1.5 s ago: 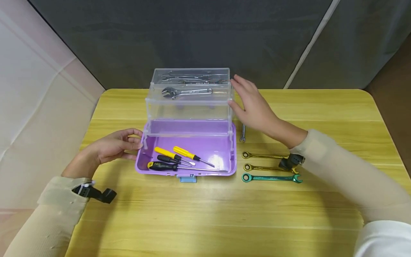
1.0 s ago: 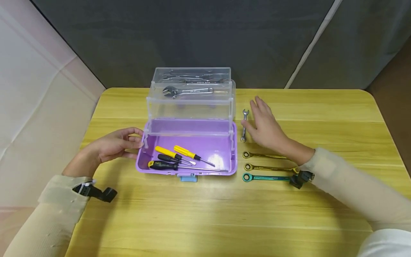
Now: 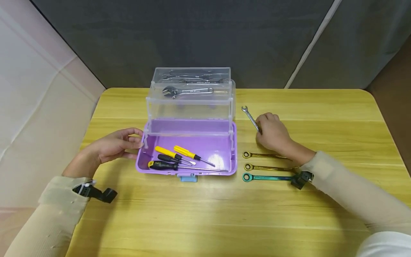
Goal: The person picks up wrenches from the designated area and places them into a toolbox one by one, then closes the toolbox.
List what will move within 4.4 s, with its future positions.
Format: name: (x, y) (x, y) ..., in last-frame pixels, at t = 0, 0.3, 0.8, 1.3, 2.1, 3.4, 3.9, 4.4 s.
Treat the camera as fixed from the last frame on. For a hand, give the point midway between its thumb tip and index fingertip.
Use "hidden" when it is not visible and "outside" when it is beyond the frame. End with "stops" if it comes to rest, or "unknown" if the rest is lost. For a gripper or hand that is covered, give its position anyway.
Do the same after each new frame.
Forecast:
small silver wrench: (252, 120) (256, 118) (256, 117) (258, 114) (261, 112) (266, 91) (249, 89) (236, 87)
right hand: (249, 127) (256, 127) (257, 127) (255, 116) (255, 113) (261, 93) (246, 90) (232, 88)

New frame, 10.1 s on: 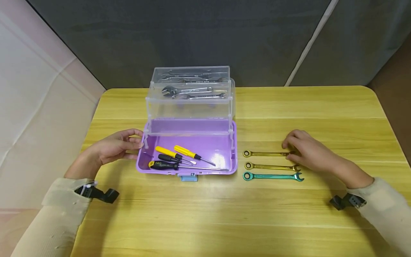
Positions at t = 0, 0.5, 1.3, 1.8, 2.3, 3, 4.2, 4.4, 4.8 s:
gold ratchet wrench: (269, 153) (269, 154) (269, 153) (274, 148) (273, 148) (273, 149) (274, 132) (271, 130) (267, 124)
right hand: (275, 152) (276, 154) (275, 152) (272, 145) (271, 146) (271, 146) (275, 133) (273, 131) (267, 126)

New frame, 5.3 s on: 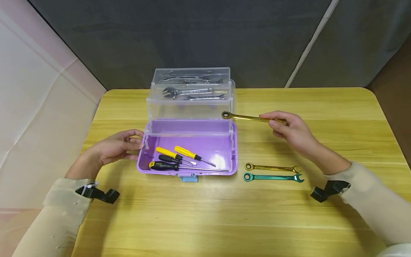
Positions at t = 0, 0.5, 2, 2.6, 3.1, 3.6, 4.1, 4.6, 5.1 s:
gold ratchet wrench: (254, 118) (239, 113) (200, 112) (194, 110) (191, 109) (195, 111) stops
right hand: (254, 120) (239, 115) (197, 113) (201, 111) (199, 114) (204, 117) (210, 116) (212, 119) (230, 137)

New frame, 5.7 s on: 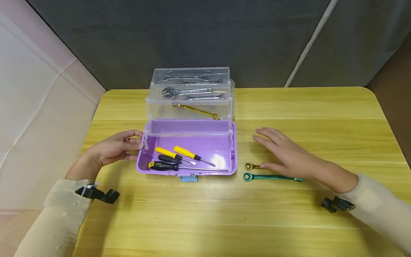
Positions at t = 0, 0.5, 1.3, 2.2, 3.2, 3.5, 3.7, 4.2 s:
gold ratchet wrench: (257, 166) (257, 166) (257, 166) (272, 164) (278, 157) (277, 156) (276, 154) (276, 144)
right hand: (247, 151) (262, 156) (276, 164) (287, 167) (279, 155) (278, 154) (278, 152) (281, 143)

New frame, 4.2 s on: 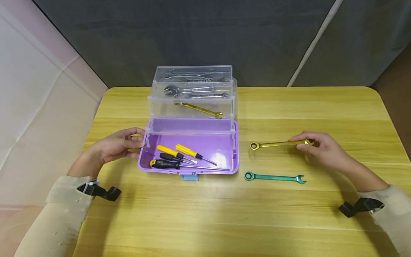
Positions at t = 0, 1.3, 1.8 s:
gold ratchet wrench: (281, 143) (251, 117) (236, 114)
right hand: (283, 143) (255, 120) (236, 115)

